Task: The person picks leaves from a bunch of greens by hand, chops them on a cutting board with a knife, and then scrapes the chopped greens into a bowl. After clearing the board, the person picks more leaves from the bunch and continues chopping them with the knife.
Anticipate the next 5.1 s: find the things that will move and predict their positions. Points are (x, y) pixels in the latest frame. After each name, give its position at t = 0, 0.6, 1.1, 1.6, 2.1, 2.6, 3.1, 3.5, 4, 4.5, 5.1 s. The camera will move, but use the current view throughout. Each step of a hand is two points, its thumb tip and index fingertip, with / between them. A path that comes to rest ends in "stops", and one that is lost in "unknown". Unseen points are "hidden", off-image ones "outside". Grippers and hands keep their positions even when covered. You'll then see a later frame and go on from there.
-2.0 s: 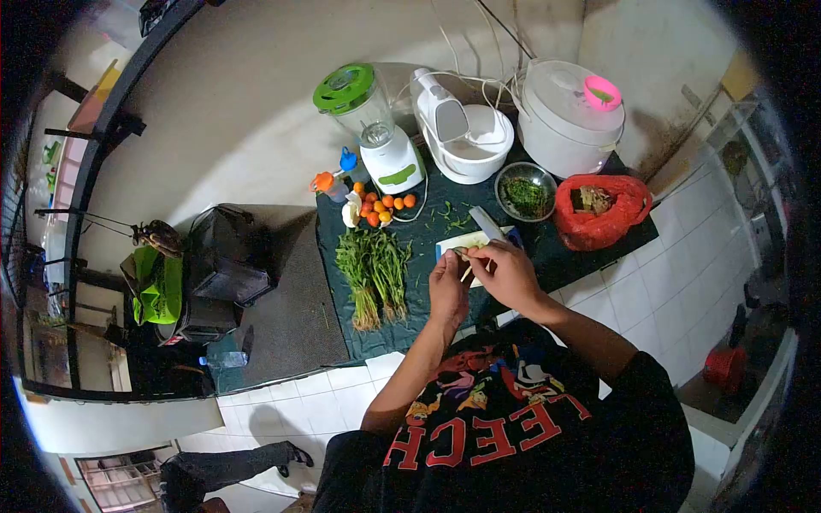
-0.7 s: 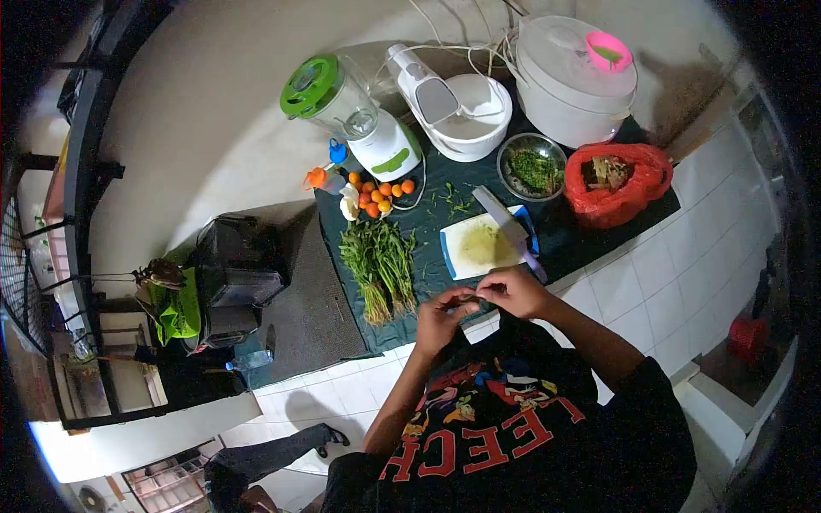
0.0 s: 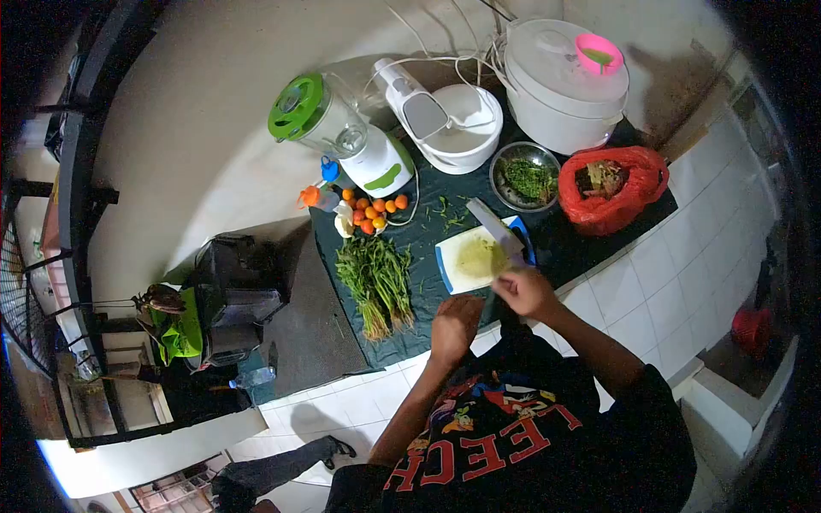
kitchen knife with a purple handle: (503, 239) (505, 237) (502, 261) (495, 273) (492, 273) (486, 267) (487, 262) (481, 260) (476, 258) stops
small bundle of green stems: (472, 286) (459, 269) (474, 262) (474, 253) stops
left hand: (478, 309)/(480, 301) (456, 272)/(460, 265) (470, 269)/(472, 261) (472, 256)/(473, 251) (476, 260)/(473, 253) (472, 258)/(469, 253) (473, 262)/(470, 251) (471, 259)/(469, 251) (469, 257)/(467, 253) (469, 258)/(466, 252) (471, 263)/(467, 257)
right hand: (497, 288)/(503, 283) (521, 266)/(527, 248) (513, 285)/(517, 270) (510, 299)/(515, 289) (508, 302)/(511, 288) (501, 295)/(504, 281) (498, 285)/(500, 273) (491, 280)/(494, 269) (486, 277)/(490, 265) stops

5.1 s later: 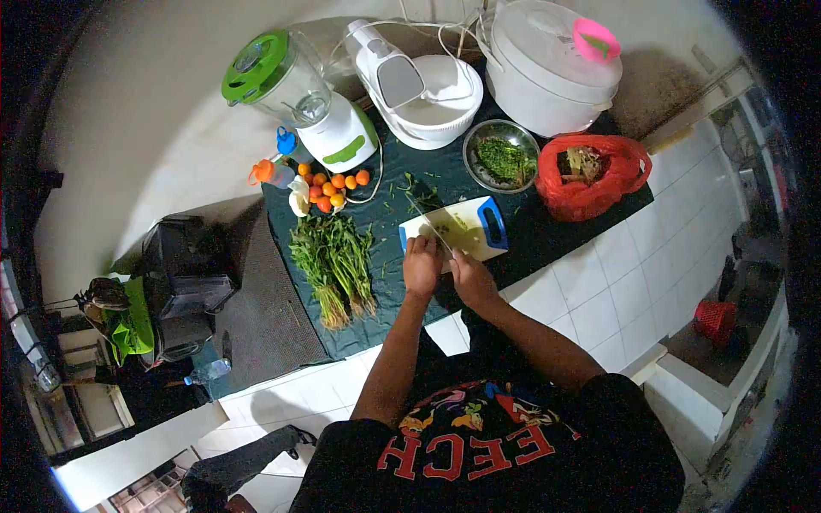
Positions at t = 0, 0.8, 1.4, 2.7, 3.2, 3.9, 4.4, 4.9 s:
kitchen knife with a purple handle: (444, 242) (442, 246) (442, 243) (440, 246) (441, 245) (466, 244) (461, 245) (471, 253)
left hand: (439, 246)/(435, 239) (434, 242)/(431, 235) (434, 254)/(434, 238) (432, 244)/(428, 241) (429, 246)/(425, 241) (437, 261)/(438, 245) (450, 252)/(458, 224) (430, 215)/(429, 208)
right hand: (452, 258)/(456, 246) (451, 262)/(453, 250) (450, 257)/(451, 246) (449, 262)/(451, 251) (451, 265)/(453, 256) (488, 266)/(492, 251) (488, 256)/(488, 245) (503, 260)/(499, 245)

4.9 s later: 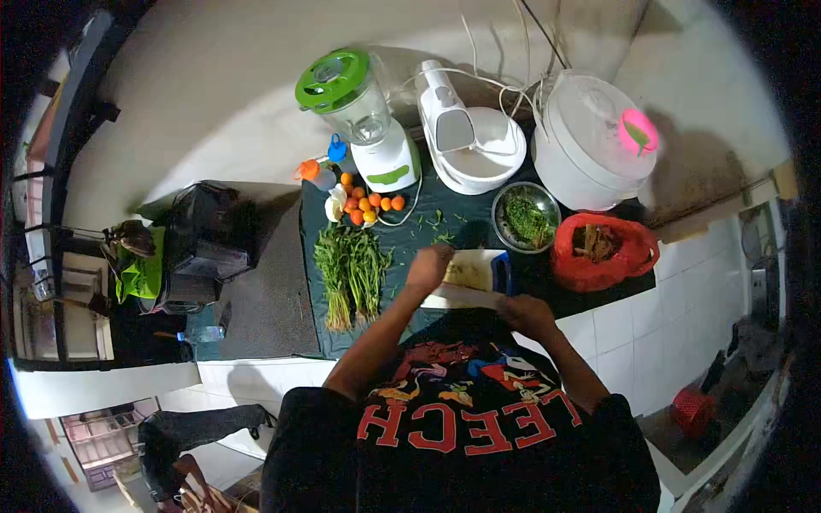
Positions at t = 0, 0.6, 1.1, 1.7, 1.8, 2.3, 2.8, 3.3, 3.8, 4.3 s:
small bundle of green sprigs: (440, 230) (440, 230) (441, 226) (449, 234) (449, 239) (459, 247) (458, 251) (459, 255) (451, 258) (452, 263)
left hand: (449, 255)/(450, 249) (435, 234)/(441, 230) (439, 233)/(438, 230) (443, 239)/(444, 233) (444, 241)/(446, 234) (454, 248)/(457, 242) (450, 242)/(454, 235) (453, 248)/(458, 241) (441, 238)/(448, 239) (451, 253)/(452, 239)
right hand: (502, 311)/(502, 296) (502, 298)/(500, 283) (495, 279)/(496, 270) (452, 240)/(452, 227) (454, 239)/(454, 231) (462, 247)/(462, 244) (469, 244)/(468, 241) (464, 251)/(461, 252) (460, 271)/(459, 267) (460, 253)/(452, 243)

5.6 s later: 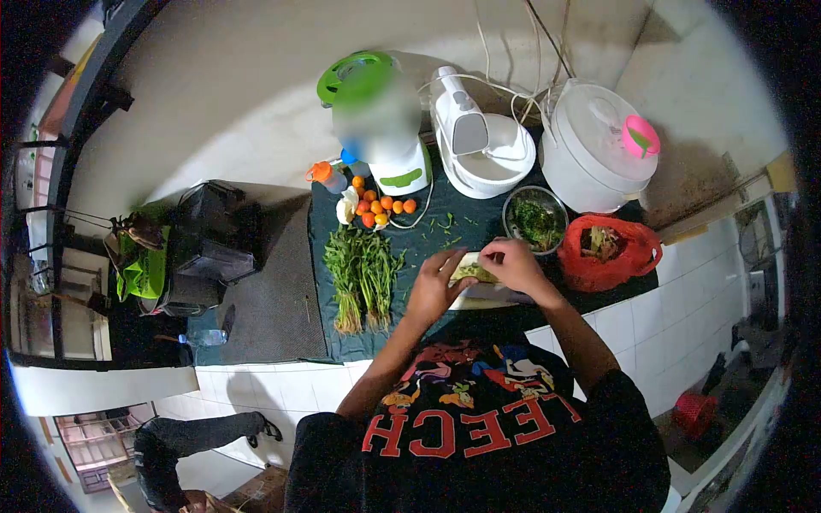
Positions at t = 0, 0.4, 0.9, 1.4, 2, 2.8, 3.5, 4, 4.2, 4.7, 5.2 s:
small bundle of green sprigs: (463, 272) (456, 265) (442, 254) (455, 254) (462, 265) (467, 281) (470, 273) (475, 259) (475, 257) (464, 250) (457, 259)
left hand: (473, 275)/(465, 251) (453, 264)/(451, 260) (438, 247)/(441, 248) (441, 247)/(447, 244) (454, 251)/(460, 249) (466, 279)/(474, 276) (478, 277)/(475, 255) (460, 273)/(471, 254) (461, 271)/(466, 255) (454, 241)/(467, 244) (447, 245)/(458, 241)
right hand: (483, 254)/(484, 251) (461, 258)/(462, 254) (458, 223)/(454, 217) (460, 246)/(461, 242) (466, 264)/(470, 262) (473, 272)/(464, 261) (477, 265)/(477, 263) (483, 255)/(485, 251) (483, 252)/(485, 249) (474, 250)/(477, 245) (461, 268)/(462, 262)

